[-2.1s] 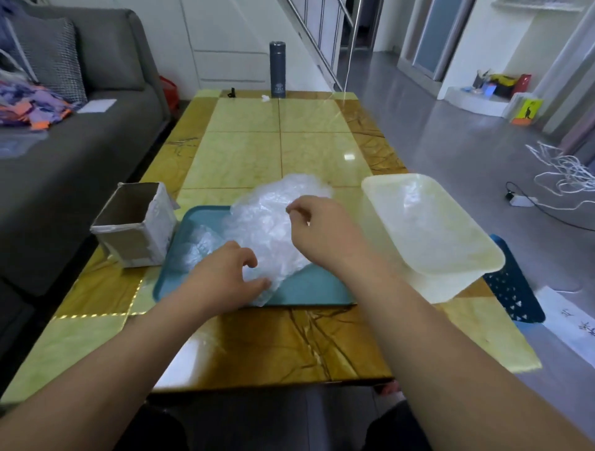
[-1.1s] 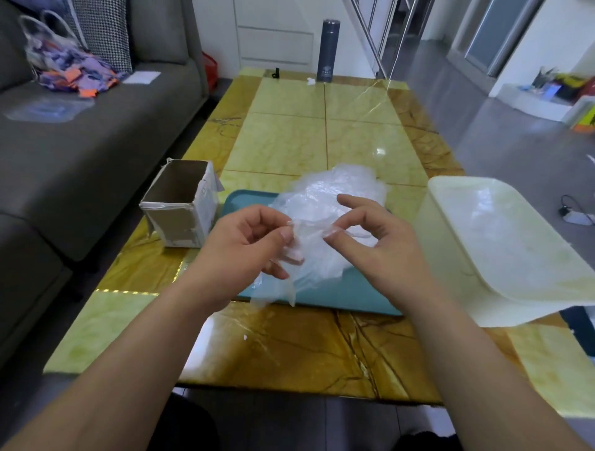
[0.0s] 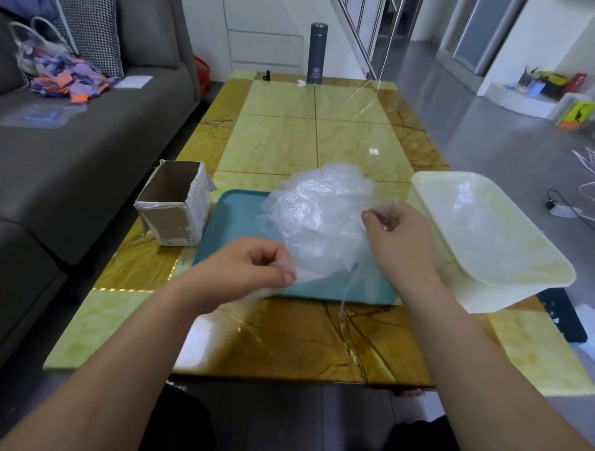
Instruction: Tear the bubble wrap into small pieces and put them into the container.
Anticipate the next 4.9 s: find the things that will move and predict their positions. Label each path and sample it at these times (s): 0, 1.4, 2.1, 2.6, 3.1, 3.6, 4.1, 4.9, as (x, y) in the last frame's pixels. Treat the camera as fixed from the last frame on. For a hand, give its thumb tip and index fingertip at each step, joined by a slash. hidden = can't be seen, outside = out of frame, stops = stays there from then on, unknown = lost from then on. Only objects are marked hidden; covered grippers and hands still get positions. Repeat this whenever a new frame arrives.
clear plastic gloves: (335, 260) (305, 295) (342, 256) (400, 208) (489, 214) (485, 247) hidden hidden
left hand: (291, 278)/(287, 279) (294, 266)/(291, 241) (269, 266)/(273, 271) (371, 205)/(372, 207) (459, 189)/(452, 209) (455, 219)/(436, 228) (381, 221)/(372, 233) (302, 252)/(302, 237)
right hand: (369, 213)/(370, 219) (316, 256)/(306, 259) (361, 229)/(355, 242) (421, 171)/(427, 192) (522, 198)/(514, 206) (464, 207)/(456, 212) (447, 216)/(441, 211) (333, 252)/(332, 205)

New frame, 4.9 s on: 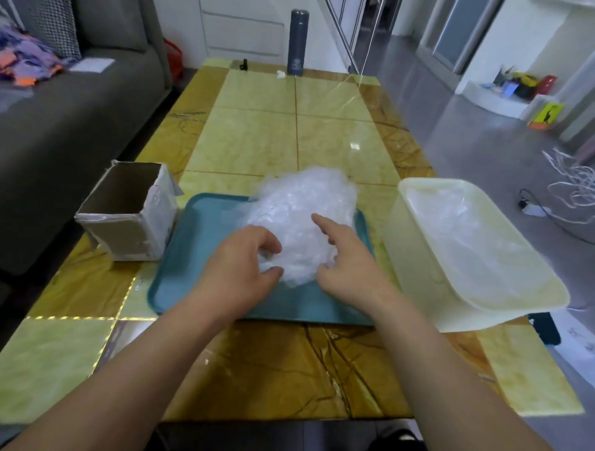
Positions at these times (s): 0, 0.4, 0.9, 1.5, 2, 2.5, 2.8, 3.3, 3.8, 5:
clear plastic gloves: hidden (289, 298) (347, 296) (342, 273) (308, 281) (305, 303) (296, 311) (298, 314) (300, 298) (291, 347)
left hand: (280, 269)/(279, 252) (287, 268)/(289, 271) (256, 254)/(256, 250) (253, 247)/(253, 251) (267, 242)/(294, 243) (292, 257)/(296, 265) (291, 254)/(297, 257) (285, 250)/(280, 258) (268, 249)/(264, 254) (291, 307)/(285, 293)
right hand: (314, 268)/(314, 215) (300, 271)/(310, 255) (341, 251)/(353, 262) (357, 248)/(364, 220) (334, 242)/(332, 236) (331, 231)/(311, 237) (314, 258)/(310, 253) (308, 256)/(297, 265) (311, 270)/(313, 267) (319, 231)/(290, 290)

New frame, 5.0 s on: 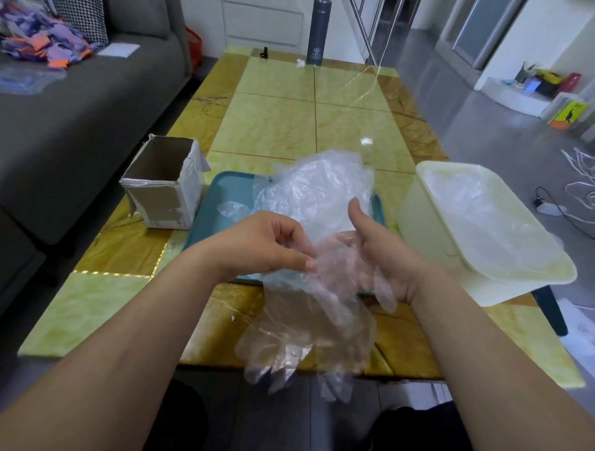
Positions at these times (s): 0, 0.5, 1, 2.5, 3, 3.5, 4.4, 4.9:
clear plastic gloves: (311, 307) (304, 290) (314, 277) (391, 206) (487, 215) (491, 242) hidden hidden
left hand: (314, 269)/(308, 258) (310, 219)/(295, 212) (316, 240)/(297, 239) (371, 190)/(373, 199) (461, 190)/(451, 229) (484, 196)/(470, 195) (382, 209)/(395, 207) (303, 263)/(299, 244)
right hand: (343, 201)/(313, 255) (327, 252)/(320, 250) (337, 241)/(333, 233) (441, 170)/(431, 185) (512, 179)/(513, 193) (482, 212)/(479, 187) (455, 173)/(441, 180) (314, 231)/(324, 211)

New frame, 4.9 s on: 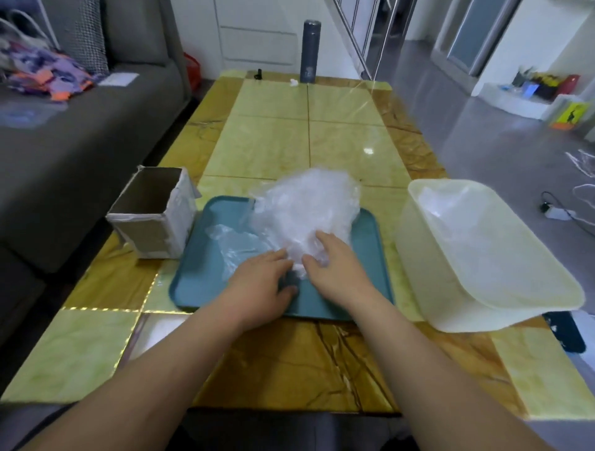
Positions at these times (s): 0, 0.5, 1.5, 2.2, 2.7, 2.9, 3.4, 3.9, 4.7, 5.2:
clear plastic gloves: hidden hidden (317, 300) (325, 283) (315, 274) (296, 291) (284, 307) (297, 292) (299, 281) (312, 285)
left hand: (295, 290)/(292, 269) (272, 245)/(292, 221) (280, 260)/(277, 246) (257, 220)/(260, 226) (290, 246)/(290, 255) (300, 243)/(277, 260) (300, 241)/(282, 260) (267, 238)/(257, 240) (279, 250)/(281, 246) (293, 286)/(291, 277)
right hand: (306, 256)/(316, 233) (287, 267)/(302, 197) (323, 253)/(329, 266) (342, 235)/(355, 259) (345, 221)/(339, 230) (330, 227)/(323, 230) (334, 211)/(281, 258) (312, 254)/(306, 260) (327, 246)/(316, 257) (339, 238)/(331, 250)

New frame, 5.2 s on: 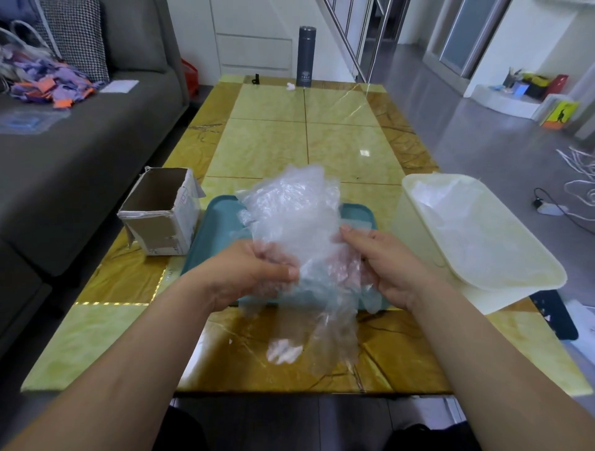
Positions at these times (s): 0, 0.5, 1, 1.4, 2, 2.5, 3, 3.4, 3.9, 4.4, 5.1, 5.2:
clear plastic gloves: (314, 274) (322, 279) (316, 252) (410, 198) (489, 217) (461, 260) hidden hidden hidden hidden hidden hidden
clear plastic gloves: hidden hidden hidden hidden hidden hidden hidden hidden (296, 260) (287, 248) (323, 270) (328, 271)
left hand: (296, 275)/(294, 267) (297, 252)/(297, 258) (293, 240)/(293, 243) (387, 196)/(390, 195) (452, 222)/(439, 237) (448, 239)/(442, 239) (386, 212)/(392, 208) (287, 260)/(289, 230) (280, 255)/(283, 247) (279, 242)/(283, 242) (296, 233)/(304, 242) (289, 236)/(289, 245)
right hand: (338, 229)/(331, 241) (326, 233)/(356, 251) (342, 233)/(341, 248) (441, 166)/(446, 184) (500, 171)/(511, 152) (442, 250)/(429, 226) (426, 191)/(407, 172) (303, 232)/(296, 211) (309, 239)/(302, 219) (295, 240)/(306, 186) (313, 220)/(318, 225) (325, 221)/(332, 227)

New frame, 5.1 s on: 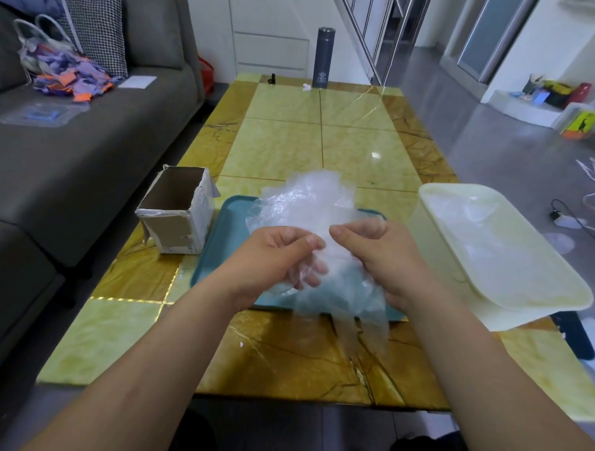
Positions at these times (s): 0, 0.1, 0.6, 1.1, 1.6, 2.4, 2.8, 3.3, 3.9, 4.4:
clear plastic gloves: (339, 279) (343, 280) (353, 293) (349, 280) (365, 275) (347, 264) (326, 275) (318, 285) stops
left hand: (314, 240)/(321, 249) (305, 242)/(304, 251) (303, 277)/(300, 276) (285, 253)/(285, 252) (277, 259)/(276, 261) (304, 242)/(306, 219) (313, 234)/(309, 241) (308, 226)/(302, 235) (311, 259)/(298, 231) (310, 261)/(296, 261)
right hand: (331, 228)/(336, 232) (343, 229)/(349, 235) (353, 242)/(363, 256) (369, 229)/(373, 236) (394, 225)/(396, 234) (382, 221)/(381, 234) (332, 233)/(324, 240) (336, 232)/(319, 241) (344, 250)/(320, 245) (338, 242)/(330, 240)

